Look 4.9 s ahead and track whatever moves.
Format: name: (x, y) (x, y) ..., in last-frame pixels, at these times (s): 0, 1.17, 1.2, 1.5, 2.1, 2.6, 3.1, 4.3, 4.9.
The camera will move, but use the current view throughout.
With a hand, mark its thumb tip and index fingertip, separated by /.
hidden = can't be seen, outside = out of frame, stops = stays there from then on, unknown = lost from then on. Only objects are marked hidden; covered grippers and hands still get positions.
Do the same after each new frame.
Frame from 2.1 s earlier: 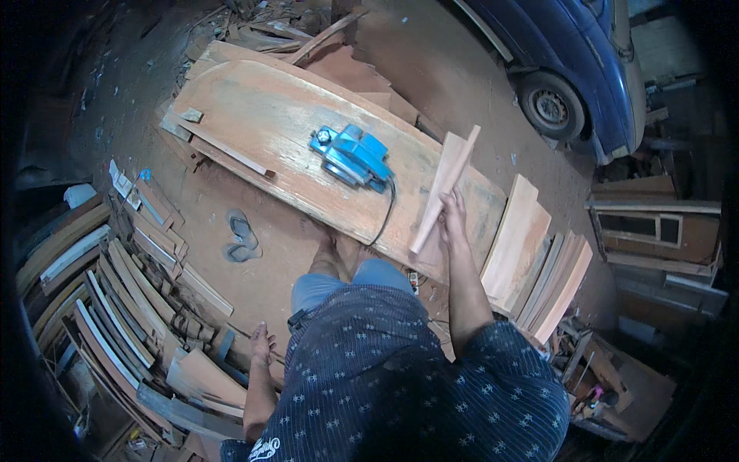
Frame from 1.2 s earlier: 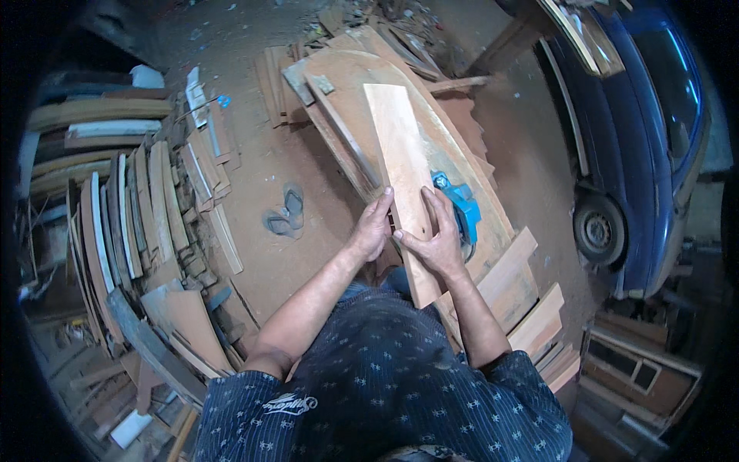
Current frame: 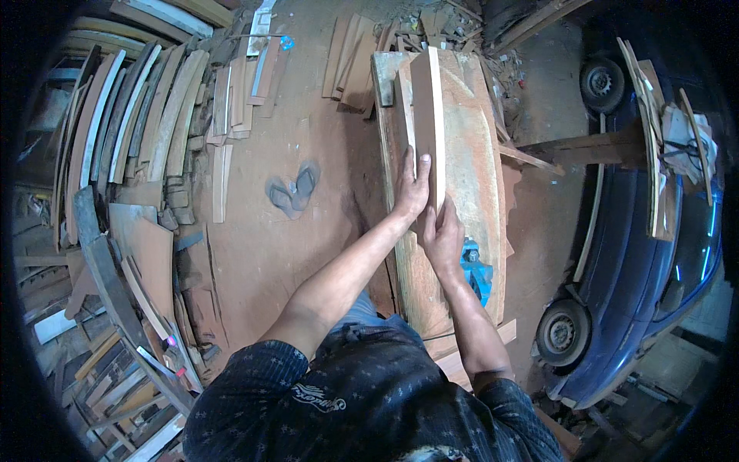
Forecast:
light wooden plank: (428, 133) (416, 140) (415, 140) (418, 138) (415, 138) (418, 141) (414, 136) (467, 132) (464, 159)
light wooden plank: (403, 115) hidden hidden hidden hidden hidden hidden (410, 152) (428, 121)
left hand: (426, 158)/(410, 148) (421, 149)/(402, 150) (419, 150)/(402, 151) (431, 161)/(410, 159) (434, 164)/(414, 160) (368, 216)/(353, 210) (409, 181)/(434, 163) (416, 238)/(405, 206) (436, 173)/(416, 137)
right hand: (433, 212)/(443, 197) (428, 208)/(449, 193) (428, 215)/(450, 202) (412, 231)/(424, 227) (414, 227)/(424, 224) (415, 265)/(429, 259) (420, 281)/(430, 274) (474, 161)/(482, 162) (471, 170)/(471, 173)

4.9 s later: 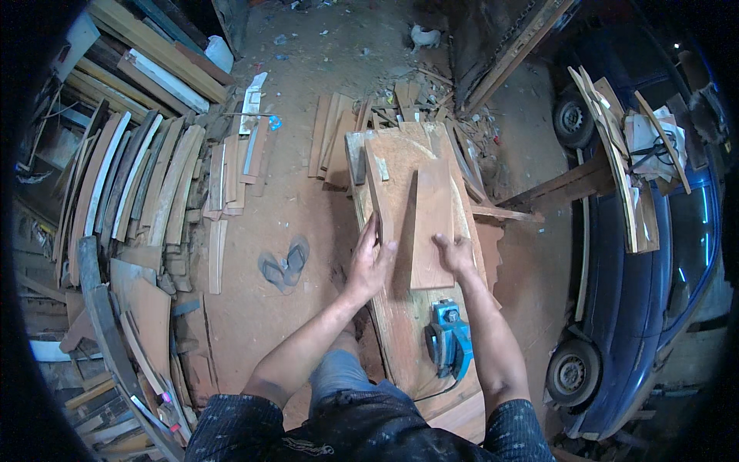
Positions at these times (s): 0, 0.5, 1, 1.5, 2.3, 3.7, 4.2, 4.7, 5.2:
light wooden plank: (433, 225) (428, 211) stops
light wooden plank: (379, 196) (373, 165) (381, 166) (383, 170) (380, 222) (382, 216) (393, 272) (389, 248) (392, 272)
blue electric planer: (449, 340) (449, 340) (450, 339) (450, 337) (440, 340) (392, 281) (375, 196) (370, 154) (376, 199)
left hand: (393, 243)/(374, 212) (400, 189)/(389, 174) (402, 185)/(394, 174) (404, 192)/(391, 175) (392, 301)/(380, 280) (387, 303)/(384, 285) stops
right hand: (437, 234)/(439, 238) (452, 256)/(456, 255) (456, 335)/(462, 331) (449, 352)/(453, 347) (445, 358)/(447, 358) (409, 291)/(404, 302) (391, 183)/(389, 201) (379, 126)/(377, 145) (387, 179)/(383, 193)

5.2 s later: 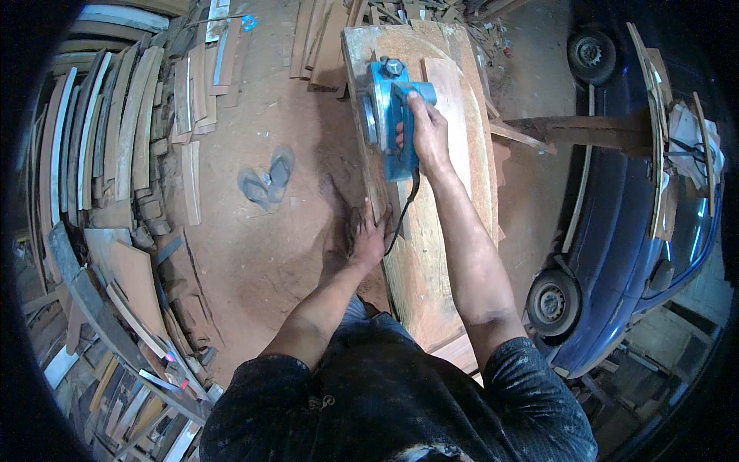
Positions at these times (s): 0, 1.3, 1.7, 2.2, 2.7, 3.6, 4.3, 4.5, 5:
light wooden plank: (453, 121) (453, 121) (453, 121) (453, 121) (447, 129) (518, 311) (491, 376) (498, 381) (516, 393)
light wooden plank: (398, 196) (388, 142) (380, 148) stops
light wooden plank: (456, 352) (456, 352) (456, 352) (456, 352) (456, 352) (456, 352) (456, 352) (456, 352) (487, 366)
blue electric planer: (394, 118) (429, 287) (456, 296) (458, 272) stops
left hand: (392, 234)/(389, 207) (393, 233)/(389, 205) (391, 249)/(368, 208) (392, 236)/(374, 206) (392, 239)/(380, 204) (374, 262)/(362, 248) (307, 269)/(296, 256) (309, 266)/(297, 254) (305, 273)/(294, 260)
right hand: (413, 95)/(403, 109) (454, 309)/(453, 296) (481, 306)/(472, 302) (477, 272)/(486, 266) (438, 194)/(468, 182) (447, 316)/(454, 305) (436, 364)/(441, 366) (432, 349)/(450, 356) (441, 342)/(458, 347)

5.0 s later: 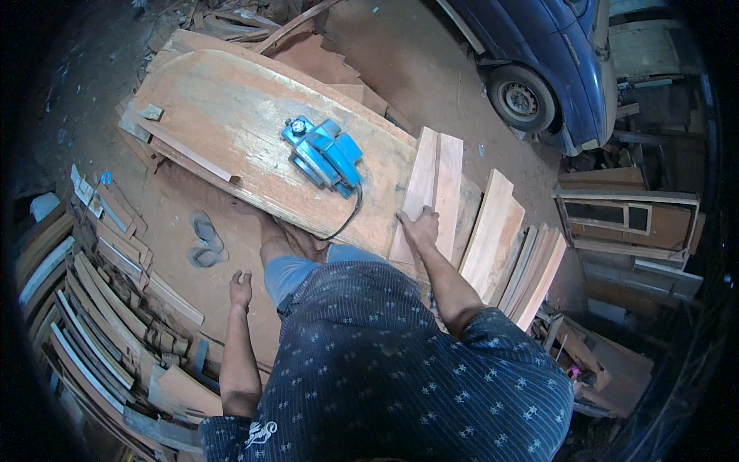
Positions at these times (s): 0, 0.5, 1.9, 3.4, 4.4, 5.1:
light wooden plank: (417, 194) (437, 189) (438, 183) (232, 191) (251, 339) (326, 393)
left hand: (247, 271)/(239, 270) (236, 266)/(228, 265) (243, 206)/(259, 201) (194, 198)/(215, 186) (248, 375)/(252, 372) (267, 410)/(269, 414)
right hand: (403, 217)/(431, 206) (454, 195)/(438, 192) (449, 210)/(451, 209) (313, 190)/(321, 192) (266, 310)/(287, 301) (338, 384)/(362, 380)

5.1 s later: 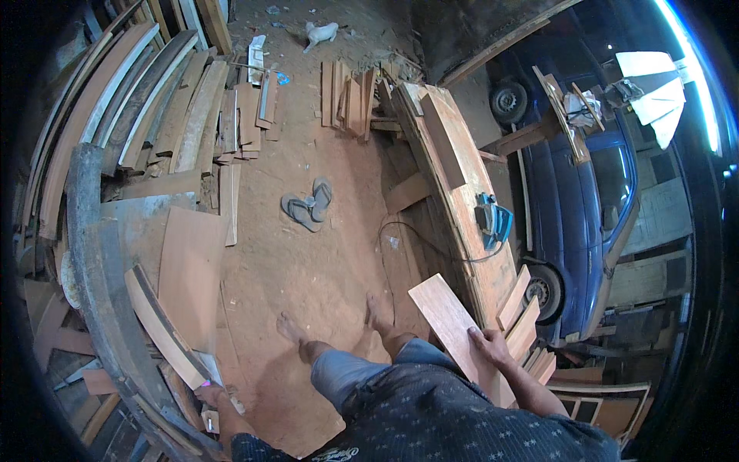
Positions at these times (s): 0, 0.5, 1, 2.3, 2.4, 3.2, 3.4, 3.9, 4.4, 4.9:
light wooden plank: (460, 335) (461, 328) (483, 250) (478, 190) (478, 190) (482, 189) (501, 183) stops
pink and teal tape measure: (207, 385) (212, 381) (330, 310) (547, 175) (546, 176) (550, 175) (553, 173) (552, 178) (546, 219) (544, 223)
left hand: (212, 377)/(203, 384) (221, 375)/(212, 381) (298, 306)/(296, 311) (499, 194)/(483, 182) (499, 193)/(483, 182) (507, 194)/(495, 186) (507, 188)/(496, 186) (478, 169)/(474, 171) (433, 154)/(429, 155) (431, 155)/(425, 157)
right hand: (474, 330)/(478, 343) (472, 319)/(476, 332) (501, 243)/(497, 247) (483, 181)/(485, 183) (483, 181)/(485, 184) (492, 185)/(491, 186) (512, 181)/(505, 176) (521, 191)/(517, 195) (531, 227)/(527, 231) (530, 231)/(527, 234)

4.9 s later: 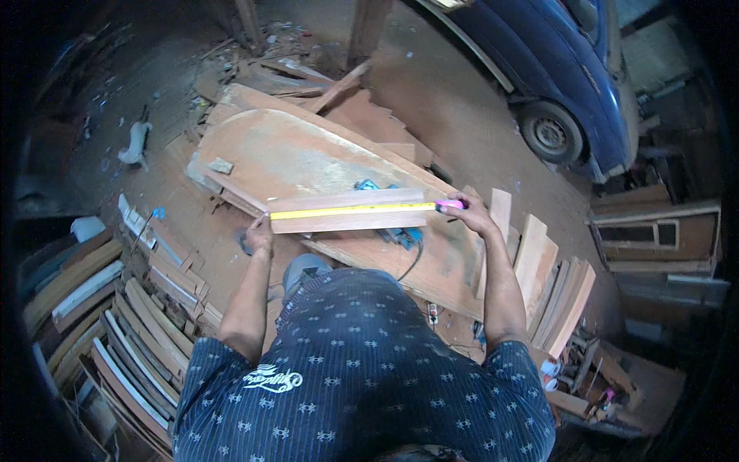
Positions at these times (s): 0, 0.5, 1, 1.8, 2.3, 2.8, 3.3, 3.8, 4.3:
light wooden plank: (348, 210) (348, 210) (258, 239) (191, 313) (185, 301) (184, 300) (193, 277) (241, 300) (291, 303)
pink and teal tape measure: (450, 207) (404, 271) (375, 205) (311, 231) (330, 246) (330, 228) (461, 246) (441, 301) (441, 301)
left hand: (268, 215)/(268, 217) (253, 211)/(256, 213) (209, 258)/(217, 249) (164, 338)/(169, 328) (152, 318)/(158, 307) (153, 313)/(158, 301) (157, 276)/(166, 259) (169, 257)/(184, 265) (215, 271)/(230, 255)
right hand: (443, 212)/(449, 198) (400, 272)/(391, 257) (369, 194)/(365, 192) (305, 228)/(311, 217) (325, 248)/(329, 231) (334, 234)/(332, 213) (448, 245)/(475, 235) (341, 303)/(333, 260) (371, 309)/(360, 284)

